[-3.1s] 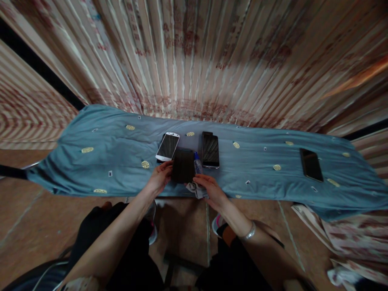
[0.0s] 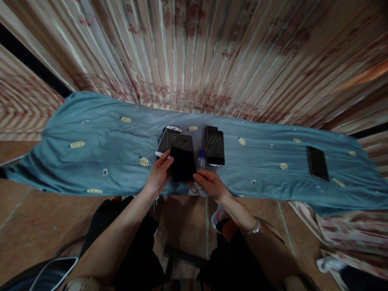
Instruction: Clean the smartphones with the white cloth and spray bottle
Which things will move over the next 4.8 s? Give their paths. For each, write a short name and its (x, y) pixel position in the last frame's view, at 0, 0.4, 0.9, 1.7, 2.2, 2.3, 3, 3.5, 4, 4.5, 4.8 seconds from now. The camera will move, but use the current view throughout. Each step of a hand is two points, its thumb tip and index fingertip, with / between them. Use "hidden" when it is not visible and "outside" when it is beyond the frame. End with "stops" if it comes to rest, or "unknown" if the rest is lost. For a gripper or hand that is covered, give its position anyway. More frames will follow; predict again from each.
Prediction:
black smartphone: (182, 158) (178, 164) (178, 167) (189, 153) (192, 152) (194, 154) (214, 151) (216, 147) stops
right hand: (191, 174)/(194, 183) (191, 178)/(191, 183) (192, 182)/(197, 189) (200, 170)/(204, 177) (202, 171)/(205, 179) (204, 171)/(207, 180) (222, 163)/(221, 173) (226, 160)/(223, 166) (226, 158)/(222, 162) (223, 156)/(223, 150) (223, 155)/(220, 148)

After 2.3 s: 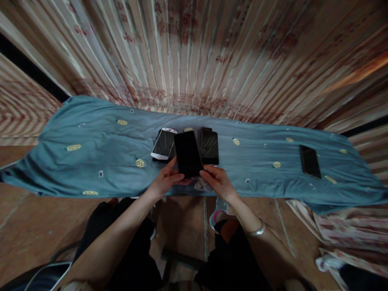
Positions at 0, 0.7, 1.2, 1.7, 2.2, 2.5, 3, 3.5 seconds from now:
black smartphone: (189, 154) (209, 151) (210, 147) stops
white cloth: (201, 185) (201, 185) (201, 185) (201, 185) (201, 185) (201, 185) (201, 185) (191, 164)
left hand: (188, 176)/(183, 155) (202, 164)/(198, 152) (203, 166)/(203, 150) (205, 161)/(205, 148) (203, 161)/(204, 148) (203, 162)/(204, 149) (199, 161)/(199, 148) (187, 158)/(191, 160)
right hand: (198, 171)/(202, 179) (216, 163)/(216, 173) (220, 160)/(217, 166) (220, 158)/(217, 162) (218, 156)/(218, 150) (218, 155)/(215, 148) (224, 151)/(222, 148) (193, 160)/(188, 150)

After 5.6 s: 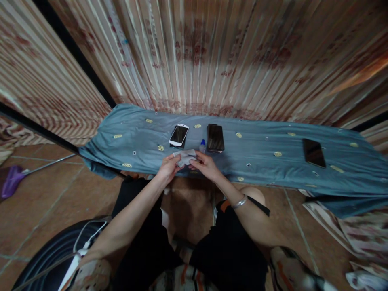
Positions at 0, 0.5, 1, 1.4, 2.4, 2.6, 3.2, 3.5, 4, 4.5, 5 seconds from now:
white cloth: (186, 158) (186, 162) (189, 155) (183, 157) (178, 152) (178, 151) (182, 150) stops
small clear spray bottle with blue cap: (202, 148) (202, 148) (202, 148) (202, 148) (197, 145) (194, 150) (193, 157) (191, 155) (188, 157) stops
left hand: (184, 154)/(183, 154) (186, 151)/(187, 156) (178, 149)/(183, 150) (178, 153)/(180, 150) (177, 149)/(176, 148) (177, 147)/(177, 147) (177, 144)/(183, 146) stops
right hand: (187, 161)/(188, 154) (188, 158)/(187, 153) (192, 153)/(193, 149) (187, 152)/(186, 149) (195, 153)/(195, 142) (194, 157)/(194, 144) (189, 155)/(188, 147) (188, 160)/(188, 147) (186, 162)/(183, 149) stops

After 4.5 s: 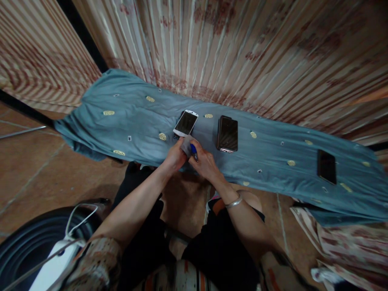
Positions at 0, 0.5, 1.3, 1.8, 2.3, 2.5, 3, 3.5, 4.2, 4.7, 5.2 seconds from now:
white smartphone: (186, 124) (186, 124) (186, 124) (186, 124) (185, 123) (184, 123) (182, 121) (198, 140) (195, 150) (195, 151) (192, 152)
white cloth: (187, 145) (187, 146) (185, 148) (190, 145) (204, 143) (203, 144) (208, 138) (220, 140) (216, 143) (212, 137) (196, 135)
small clear spray bottle with blue cap: (195, 153) (195, 153) hidden hidden (212, 160) stops
left hand: (183, 136)/(190, 137) (182, 137)/(190, 138) (175, 136)/(186, 138) (178, 129)/(187, 133) (188, 136)/(178, 118) (186, 134)/(180, 120) (182, 134)/(172, 113) (198, 155)/(187, 131) (188, 141)/(195, 145) (188, 141)/(200, 146) (188, 139)/(200, 142)
right hand: (191, 158)/(188, 142) (191, 157)/(189, 143) (197, 145)/(195, 135) (197, 144)/(196, 145) (210, 140)/(213, 142) (209, 140)/(213, 143) (216, 139)/(219, 139) (218, 136)/(220, 137) (207, 140)/(211, 142) (211, 142)/(206, 135) (197, 150)/(193, 135)

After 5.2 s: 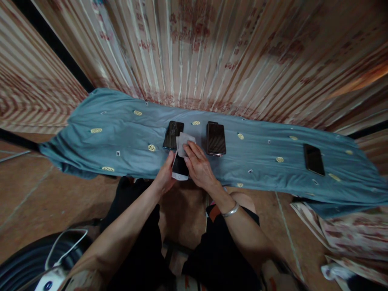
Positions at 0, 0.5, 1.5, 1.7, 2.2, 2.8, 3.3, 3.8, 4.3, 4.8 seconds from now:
white smartphone: (182, 161) (182, 161) (181, 155) (181, 161) (178, 155) (175, 152) (179, 156) (179, 156) (181, 158) (182, 160)
white cloth: (184, 143) (185, 142) (175, 151) (182, 143) (188, 141) (181, 151) (184, 151) (178, 151) (177, 149) (186, 144)
left hand: (176, 148)/(189, 150) (175, 149)/(191, 148) (167, 149)/(182, 147) (172, 150)/(185, 143) (164, 147)/(182, 143) (161, 144)/(179, 141) (168, 147)/(184, 143) (166, 148)/(182, 143) (170, 148)/(182, 144) (173, 147)/(186, 144)
right hand: (186, 158)/(181, 144) (190, 158)/(181, 144) (179, 168)/(171, 155) (178, 164)/(178, 146) (181, 161)/(186, 143) (183, 163)/(178, 152) (185, 159)/(182, 146) (184, 163)/(173, 152) (184, 161)/(173, 151) (191, 156)/(184, 140)

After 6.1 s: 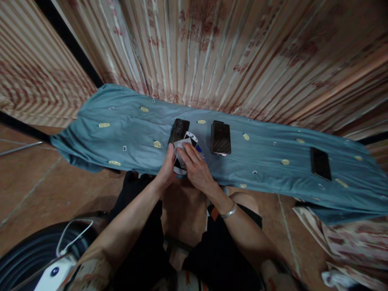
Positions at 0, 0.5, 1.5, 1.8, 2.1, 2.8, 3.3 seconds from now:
white smartphone: (185, 154) (178, 147) (176, 145) (182, 150) (184, 153) (184, 158) (181, 152)
white cloth: (181, 147) (172, 155) (179, 150) (189, 142) (192, 140) (184, 136) (189, 137)
left hand: (172, 144)/(187, 142) (159, 140)/(178, 144) (163, 140)/(177, 138) (172, 144)/(185, 141) (175, 147)/(188, 143) (177, 146)/(186, 143) (171, 145)/(183, 141)
right hand: (187, 161)/(176, 150) (179, 172)/(165, 161) (178, 166)/(176, 151) (188, 156)/(187, 142) (187, 153)/(188, 138) (184, 149)/(184, 135) (186, 149)/(187, 135)

